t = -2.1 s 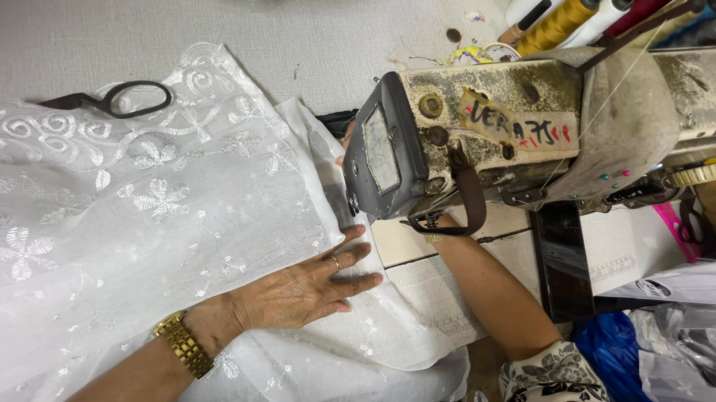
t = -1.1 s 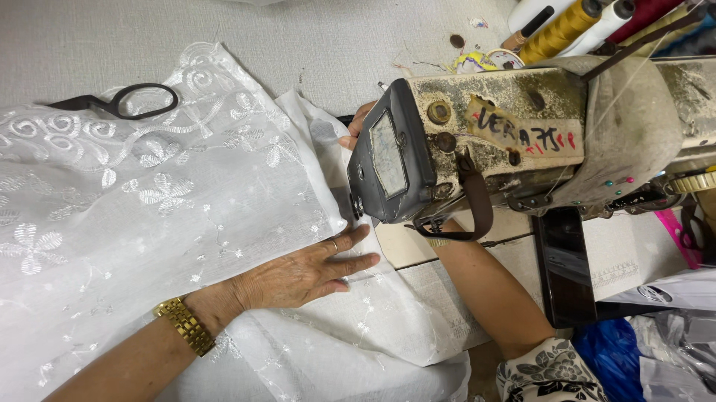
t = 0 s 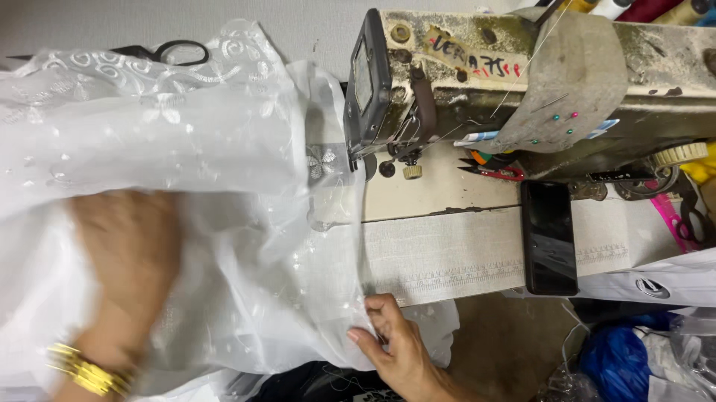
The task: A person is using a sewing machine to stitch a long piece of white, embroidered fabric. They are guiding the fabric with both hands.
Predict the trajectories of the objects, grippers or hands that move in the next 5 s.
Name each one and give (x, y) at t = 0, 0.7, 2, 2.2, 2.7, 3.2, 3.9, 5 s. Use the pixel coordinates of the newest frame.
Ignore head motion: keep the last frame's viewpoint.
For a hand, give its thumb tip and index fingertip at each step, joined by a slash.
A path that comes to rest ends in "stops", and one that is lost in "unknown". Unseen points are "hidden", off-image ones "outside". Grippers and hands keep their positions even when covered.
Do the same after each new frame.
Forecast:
white embroidered fabric: (196, 201) (193, 224) (140, 244) (194, 218) (122, 265) (191, 193) (158, 186) (135, 250)
left hand: (168, 181)/(154, 149) (361, 306)/(357, 300) (343, 293)/(343, 304) (365, 294)/(364, 297) (354, 293)/(356, 297) (345, 200)/(351, 187) (347, 233)/(362, 205) (261, 319)/(203, 276)
right hand: (349, 335)/(360, 309) (390, 329)/(374, 323) (346, 226)/(338, 226) (370, 234)/(361, 232) (341, 266)/(334, 252) (369, 249)/(365, 239) (356, 253)/(352, 247) (356, 222)/(347, 217)

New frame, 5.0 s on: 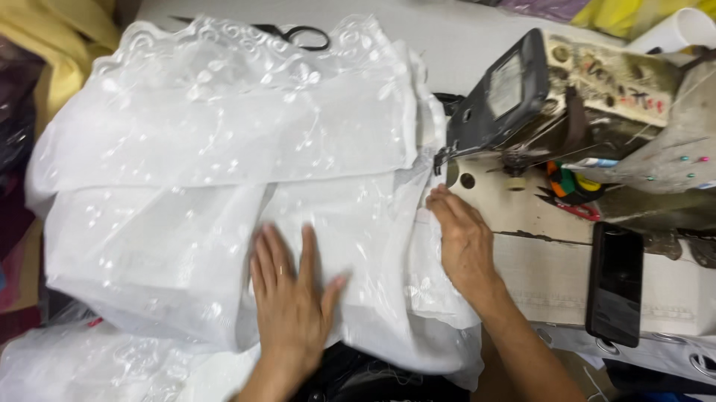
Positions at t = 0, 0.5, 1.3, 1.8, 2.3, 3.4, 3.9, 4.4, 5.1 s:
white embroidered fabric: (252, 190) (260, 194) (277, 189) (266, 192) (272, 183) (298, 157) (296, 159) (259, 188) (274, 180)
left hand: (345, 275)/(303, 225) (282, 234)/(283, 181) (421, 265)/(427, 250) (432, 274)/(417, 268) (432, 269)/(431, 279) (442, 221)/(454, 199) (432, 191)/(440, 179) (398, 257)/(397, 198) (375, 235)/(390, 204)
right hand: (437, 211)/(427, 206) (445, 277)/(453, 228) (425, 348)/(425, 347) (437, 223)/(424, 221) (434, 217)/(430, 212) (461, 231)/(453, 234) (455, 205)/(446, 208) (450, 204)/(438, 192) (404, 348)/(400, 341)

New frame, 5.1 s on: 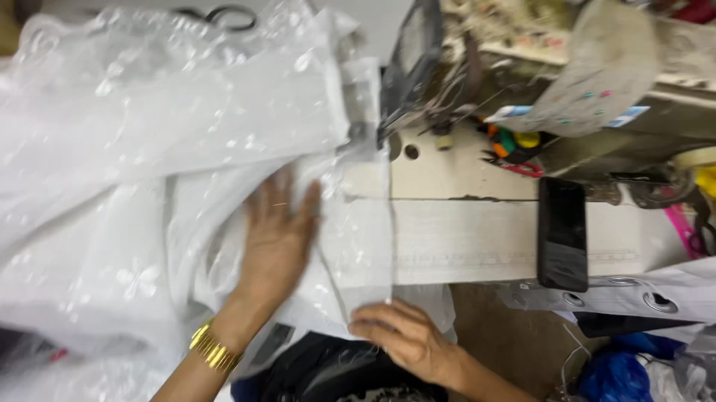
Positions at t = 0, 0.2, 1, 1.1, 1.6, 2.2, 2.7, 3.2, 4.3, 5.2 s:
white embroidered fabric: (196, 179) (212, 173) (207, 184) (208, 184) (212, 179) (211, 162) (221, 148) (206, 165) (231, 152) (253, 145)
left hand: (317, 222)/(324, 189) (349, 240)/(356, 209) (385, 254)/(366, 246) (381, 254)/(364, 242) (388, 246)/(390, 257) (382, 201)/(386, 185) (367, 190)/(384, 170) (351, 181)/(377, 161) (377, 170)/(383, 170) (388, 172)/(397, 173)
right hand: (358, 330)/(351, 324) (359, 333)/(350, 330) (378, 194)/(370, 193) (378, 193)/(372, 194) (379, 196)/(373, 182) (391, 213)/(387, 209) (395, 201)/(387, 196) (386, 188)/(378, 180) (427, 214)/(415, 191) (406, 228)/(420, 210)

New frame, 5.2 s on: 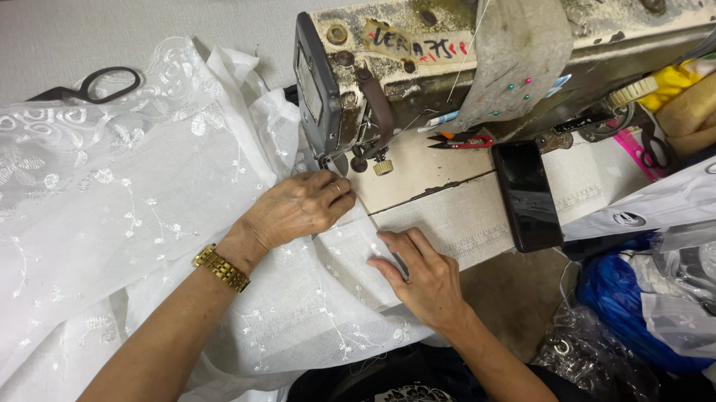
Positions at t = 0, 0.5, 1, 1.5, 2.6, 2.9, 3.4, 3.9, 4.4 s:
white embroidered fabric: (179, 229) (180, 229) (198, 230) (194, 247) (186, 252) (184, 248) (157, 269) (159, 258) (171, 234)
left hand: (336, 199)/(345, 198) (337, 214)/(342, 208) (349, 258)/(361, 237) (371, 255)/(370, 254) (366, 249)/(368, 251) (353, 254)/(365, 254) (369, 296)/(381, 259) (360, 296)/(376, 263) (345, 272)/(360, 246)
right hand: (370, 258)/(378, 237) (380, 260)/(368, 251) (412, 283)/(418, 255) (396, 295)/(402, 279) (405, 289)/(389, 281) (401, 288)/(387, 278) (425, 293)/(393, 295) (379, 307)/(378, 300) (359, 291)/(360, 282)

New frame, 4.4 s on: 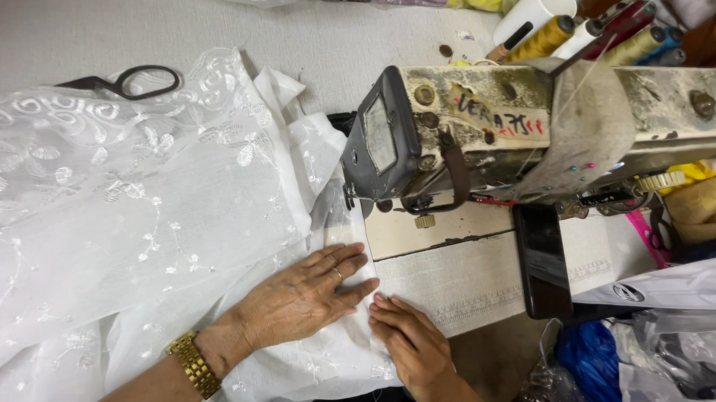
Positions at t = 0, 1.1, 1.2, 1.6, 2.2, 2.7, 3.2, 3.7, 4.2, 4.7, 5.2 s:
white embroidered fabric: (185, 240) (157, 253) (152, 263) (156, 274) (163, 264) (169, 273) (184, 265) (179, 258) (183, 264) (187, 264) (182, 261)
left hand: (356, 307)/(376, 282) (304, 257)/(340, 219) (330, 303)/(319, 251) (197, 312)/(197, 299) (348, 293)/(335, 231) (365, 273)/(369, 260) (330, 228)/(374, 224) (353, 221)/(363, 224) (363, 228)/(365, 232) (369, 234)/(367, 236) (368, 237)/(360, 241)
right hand: (367, 329)/(369, 319) (355, 270)/(349, 267) (354, 272)/(349, 269) (358, 264)/(351, 263) (377, 297)/(381, 262) (393, 310)/(400, 283) (392, 309)/(388, 292) (416, 274)/(424, 256) (387, 276)/(384, 263) (371, 275)/(378, 259) (369, 274)/(374, 262)

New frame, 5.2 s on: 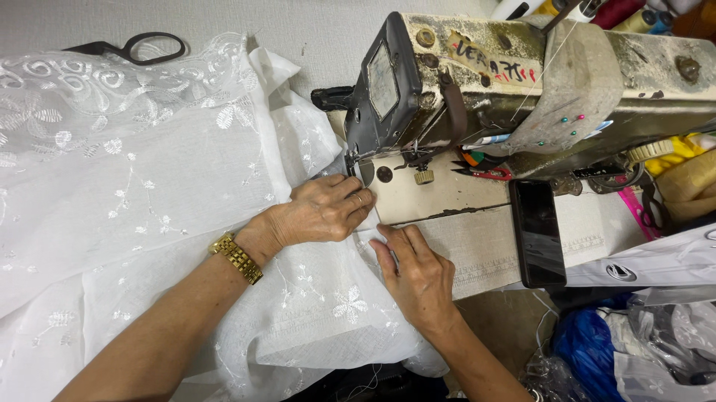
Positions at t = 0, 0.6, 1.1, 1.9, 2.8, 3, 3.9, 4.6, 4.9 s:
white embroidered fabric: (190, 223) (181, 224) (214, 223) (218, 213) (190, 210) (184, 211) (186, 207) (178, 233) (175, 227)
left hand: (371, 206)/(363, 210) (349, 237)/(373, 220) (356, 231)/(377, 223) (371, 227)/(373, 238) (366, 294)/(383, 256) (365, 282)/(382, 248) (353, 233)/(369, 203) (198, 322)/(200, 241) (349, 240)/(355, 224)
right hand: (372, 242)/(377, 229) (383, 251)/(371, 240) (417, 274)/(418, 261) (404, 279)/(395, 265) (364, 350)/(377, 292) (361, 338)/(374, 277) (340, 281)/(359, 233) (343, 247)/(356, 216) (343, 238)/(355, 211)

